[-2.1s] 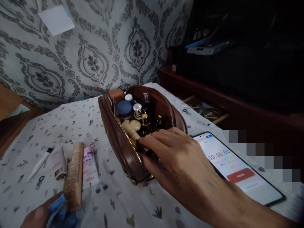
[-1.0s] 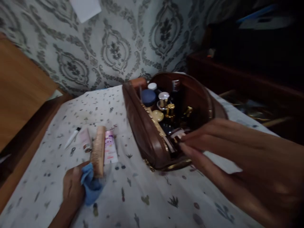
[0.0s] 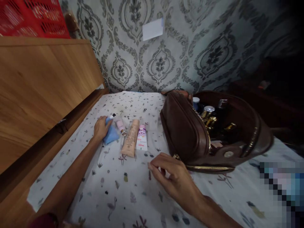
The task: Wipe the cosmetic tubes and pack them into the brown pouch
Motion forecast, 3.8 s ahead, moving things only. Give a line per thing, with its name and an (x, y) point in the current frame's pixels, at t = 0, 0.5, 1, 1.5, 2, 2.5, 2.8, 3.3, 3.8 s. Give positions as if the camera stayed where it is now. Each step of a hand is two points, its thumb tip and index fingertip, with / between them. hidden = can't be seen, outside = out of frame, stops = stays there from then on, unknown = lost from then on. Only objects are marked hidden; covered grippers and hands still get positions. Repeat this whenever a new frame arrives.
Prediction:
blue cloth: (111, 134) (139, 159) (142, 163) (148, 157) (143, 158) (140, 160) (138, 159) (139, 160) (141, 162)
slim white tube with black band: (110, 118) (151, 158) (152, 159) (155, 164) (151, 166) (150, 164) (150, 162) (150, 164) (151, 168)
left hand: (111, 121)/(109, 121) (140, 150)/(143, 144) (131, 159)/(138, 147) (146, 164)/(151, 152) (145, 168)/(143, 159) (142, 166)/(144, 161) (142, 165)/(143, 159) (142, 166)/(144, 159) (143, 168)/(145, 162)
right hand: (150, 163)/(152, 177) (157, 156)/(157, 160) (159, 161)/(159, 160) (156, 164)/(158, 167) (159, 172)/(154, 169) (161, 170)/(156, 171) (157, 173)/(155, 158) (160, 172)/(153, 163) (158, 169)/(165, 180)

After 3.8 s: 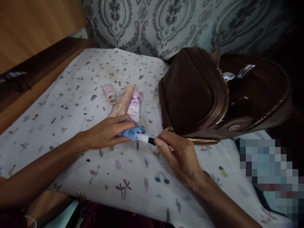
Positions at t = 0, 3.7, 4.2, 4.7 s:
slim white tube with black band: (142, 137) (203, 107) stops
right hand: (154, 139)/(158, 150) outside/(291, 96) unknown

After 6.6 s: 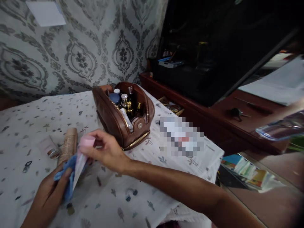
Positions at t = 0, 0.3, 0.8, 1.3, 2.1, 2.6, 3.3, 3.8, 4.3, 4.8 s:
blue cloth: (69, 175) (71, 170) (70, 167) (58, 164) (63, 170) (92, 165) (134, 159) (144, 150) (141, 152) (139, 161)
pink and white printed tube with pink cap: (82, 158) (85, 164) (83, 164) (74, 165) (80, 159) (78, 162) (149, 92) (138, 116) (134, 120) (132, 122)
left hand: (73, 167)/(78, 164) (71, 166)/(79, 166) (73, 169)/(77, 154) (59, 166)/(66, 155) (65, 175)/(69, 158) unknown
right hand: (74, 153)/(84, 141) (75, 152)/(82, 141) (76, 149)/(88, 151) (72, 159)/(78, 151) (73, 152)/(85, 152) (74, 161)/(86, 142) (149, 80)/(151, 85) (133, 119)/(145, 120) (132, 116)/(138, 121) (134, 122)/(135, 125)

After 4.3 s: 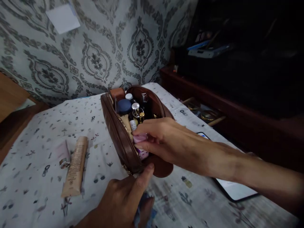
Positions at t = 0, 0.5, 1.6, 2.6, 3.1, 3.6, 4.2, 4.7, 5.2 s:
blue cloth: (146, 210) (144, 215) (66, 172) (51, 191) (79, 227) (90, 220) (48, 188) (71, 204) (47, 190)
pale pink tube with silver cap: (63, 155) (63, 155) (63, 155) (51, 160) (87, 168) (71, 177) (82, 193) (59, 177) (79, 199)
left hand: (151, 197)/(154, 161) (149, 198)/(151, 164) (60, 160)/(68, 154) (46, 170)/(58, 163) (82, 195)/(96, 178) outside/(93, 203) (43, 174)/(59, 170) (65, 214)/(73, 186) (42, 173)/(41, 192)
right hand: (138, 141)/(146, 150) (141, 149)/(141, 156) (75, 202)/(68, 203) (64, 200)/(80, 182) (76, 206)/(87, 186) (79, 220)/(90, 188) (68, 222)/(76, 197) (70, 223)/(81, 206) outside/(73, 203)

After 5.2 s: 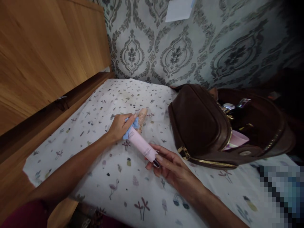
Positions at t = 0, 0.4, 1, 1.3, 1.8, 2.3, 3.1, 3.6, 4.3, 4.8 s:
blue cloth: (132, 127) (129, 117) (132, 131) (131, 133) (130, 130) (129, 131) (131, 130) (147, 146) (139, 135) (224, 110)
pale pink tube with silver cap: (143, 147) (145, 141) (150, 145) (147, 142) (148, 142) (146, 141) (148, 141) (157, 149) (164, 145) (259, 139)
left hand: (136, 114)/(126, 126) (129, 109)/(129, 113) (137, 120)/(133, 127) (138, 120)/(127, 127) (139, 118)/(128, 126) (139, 117)/(128, 126) (136, 116)/(128, 125) (155, 156)/(155, 142) (147, 141)/(150, 130) (233, 126)/(233, 110)
right hand: (157, 154)/(147, 146) (158, 150)/(151, 145) (162, 146)/(159, 157) (161, 145)/(157, 150) (159, 154)/(162, 138) (162, 149)/(161, 151) (162, 152)/(161, 148) (165, 152)/(162, 152) (189, 161)/(188, 156) (293, 170)/(271, 148)

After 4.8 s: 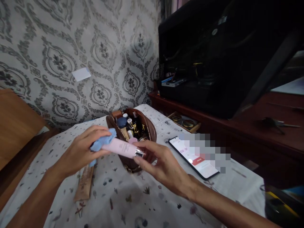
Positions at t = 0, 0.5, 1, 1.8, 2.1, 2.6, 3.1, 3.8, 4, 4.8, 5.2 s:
blue cloth: (102, 142) (120, 118) (128, 119) (126, 119) (128, 125) (123, 123) (123, 123) (124, 125) (124, 124) (98, 125) (92, 160)
pale pink tube with silver cap: (123, 148) (143, 124) (157, 113) (150, 118) (148, 118) (142, 120) (135, 123) (131, 128) (131, 128) (134, 132) (134, 132)
left hand: (109, 149)/(110, 136) (123, 110)/(122, 112) (129, 116)/(130, 115) (127, 116)/(130, 114) (130, 128)/(129, 125) (124, 121)/(126, 121) (122, 119)/(128, 116) (124, 124)/(128, 121) (126, 126)/(127, 123) (97, 118)/(100, 112) (92, 149)/(97, 151)
right hand: (134, 158)/(130, 148) (156, 124)/(155, 133) (172, 118)/(170, 127) (165, 121)/(163, 133) (162, 121)/(160, 133) (155, 120)/(156, 131) (139, 126)/(145, 133) (136, 138)/(140, 142) (130, 143)/(137, 143) (145, 132)/(142, 135) (142, 143)/(145, 146)

